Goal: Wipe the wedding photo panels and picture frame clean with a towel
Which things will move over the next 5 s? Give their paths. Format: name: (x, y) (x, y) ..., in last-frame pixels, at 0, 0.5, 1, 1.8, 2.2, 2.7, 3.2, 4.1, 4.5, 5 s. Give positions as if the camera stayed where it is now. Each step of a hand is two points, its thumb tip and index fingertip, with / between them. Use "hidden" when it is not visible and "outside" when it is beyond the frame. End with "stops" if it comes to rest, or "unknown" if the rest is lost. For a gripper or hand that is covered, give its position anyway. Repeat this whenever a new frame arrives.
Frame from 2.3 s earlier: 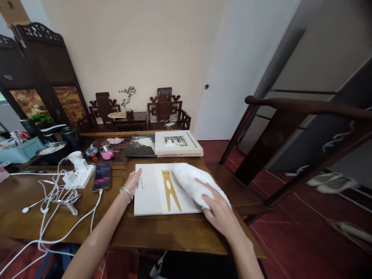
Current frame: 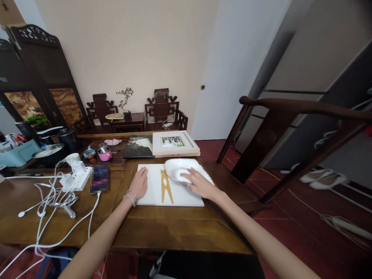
white fluffy towel: (186, 171) (188, 180) (186, 187) (179, 196) (168, 167) (173, 194) (166, 171) (161, 184) (164, 168) (170, 163)
left hand: (147, 177)/(149, 170) (147, 177)/(149, 170) (147, 177)/(149, 170) (148, 176)/(150, 170) (148, 176)/(150, 170) (147, 177)/(150, 170) (148, 177)/(151, 169) (141, 167)/(145, 163) (151, 176)/(154, 172) (150, 179)/(153, 173)
right hand: (185, 182)/(179, 179) (190, 192)/(182, 188) (183, 205)/(174, 202) (177, 217)/(167, 215) (161, 182)/(157, 178) (167, 214)/(159, 210) (160, 190)/(155, 187) (155, 206)/(148, 204) (162, 173)/(159, 171) (161, 163)/(159, 163)

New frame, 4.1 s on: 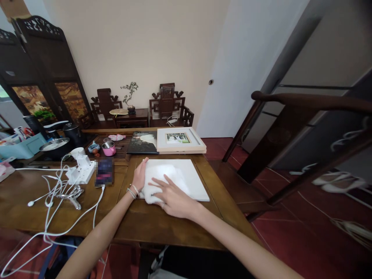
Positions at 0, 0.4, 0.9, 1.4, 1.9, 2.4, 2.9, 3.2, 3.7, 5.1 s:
white fluffy towel: (165, 181) (169, 165) (175, 159) (202, 191) (187, 160) (199, 192) (190, 166) (205, 198) (187, 160) (183, 178)
left hand: (145, 163)/(150, 159) (155, 172)/(158, 168) stops
right hand: (159, 202)/(152, 200) (166, 169)/(163, 167) (165, 159)/(164, 159) (203, 206)/(197, 200) (183, 164)/(180, 163) (202, 203)/(197, 194) (183, 179)/(179, 177) (203, 215)/(200, 218) (183, 166)/(180, 165) (192, 196)/(176, 194)

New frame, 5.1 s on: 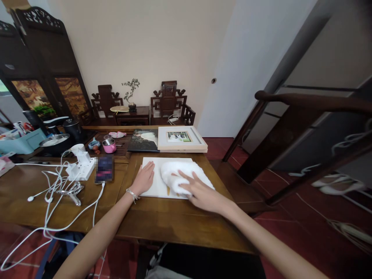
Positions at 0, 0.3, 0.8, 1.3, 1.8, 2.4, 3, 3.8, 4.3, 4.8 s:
white fluffy towel: (184, 177) (177, 163) (181, 180) (180, 179) (172, 164) (176, 170) (175, 157) (190, 160) (204, 193) (188, 159)
right hand: (192, 195)/(176, 192) (181, 178)/(166, 173) (186, 197)/(168, 192) (184, 198)/(167, 193) (167, 178)/(158, 173) (182, 183)/(168, 179) (176, 162)/(167, 160) (195, 170)/(183, 168) (220, 212)/(200, 208) (192, 169)/(180, 167)

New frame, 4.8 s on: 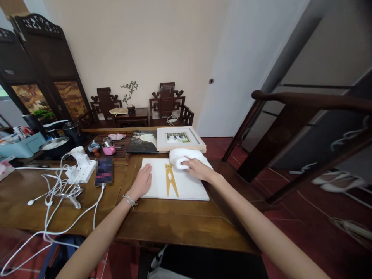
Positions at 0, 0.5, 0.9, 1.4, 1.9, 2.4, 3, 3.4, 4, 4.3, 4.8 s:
white fluffy towel: (188, 160) (208, 202) (186, 161) (186, 193) (175, 166) (173, 176) (176, 191) (170, 164) (170, 164) (158, 159) (194, 174)
right hand: (192, 170)/(180, 168) (224, 226)/(203, 224) (187, 173)/(175, 168) (194, 216)/(174, 209) (174, 179)/(162, 174) (176, 193)/(162, 187) (182, 208)/(166, 205) (163, 177)/(156, 172) (170, 173)/(159, 171) (158, 165)/(148, 163) (203, 190)/(188, 185)

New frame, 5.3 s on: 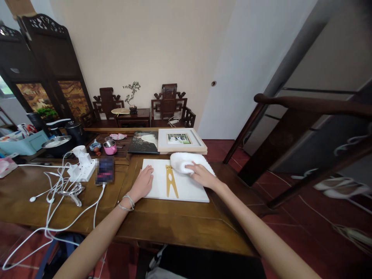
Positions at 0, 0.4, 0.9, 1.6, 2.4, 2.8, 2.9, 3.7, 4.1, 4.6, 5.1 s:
white fluffy towel: (189, 164) (197, 181) (189, 163) (197, 184) (183, 186) (175, 168) (176, 180) (170, 186) (164, 161) (183, 160) (199, 183)
left hand: (152, 176)/(156, 171) (152, 176)/(155, 171) (152, 176)/(156, 171) (152, 176)/(154, 169) (152, 176)/(155, 168) (152, 176)/(155, 169) (152, 176)/(155, 168) (149, 168)/(153, 165) (153, 175)/(159, 172) stops
right hand: (194, 175)/(182, 171) (208, 196)/(192, 192) (194, 173)/(182, 171) (206, 198)/(190, 189) (187, 203)/(171, 199) (172, 185)/(162, 179) (175, 197)/(162, 192) (169, 202)/(160, 201) (160, 167)/(155, 168) (181, 160)/(174, 157) (210, 197)/(195, 190)

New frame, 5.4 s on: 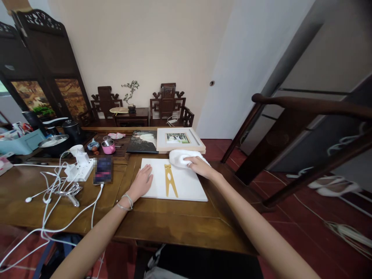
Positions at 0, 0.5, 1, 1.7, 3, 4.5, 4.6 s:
white fluffy towel: (187, 160) (202, 196) (183, 161) (180, 169) (175, 186) (156, 159) hidden
right hand: (190, 164)/(181, 162) (217, 210)/(201, 207) (179, 171)/(169, 167) (180, 182)/(168, 178) (176, 208)/(163, 204) (154, 163)/(147, 163) unknown

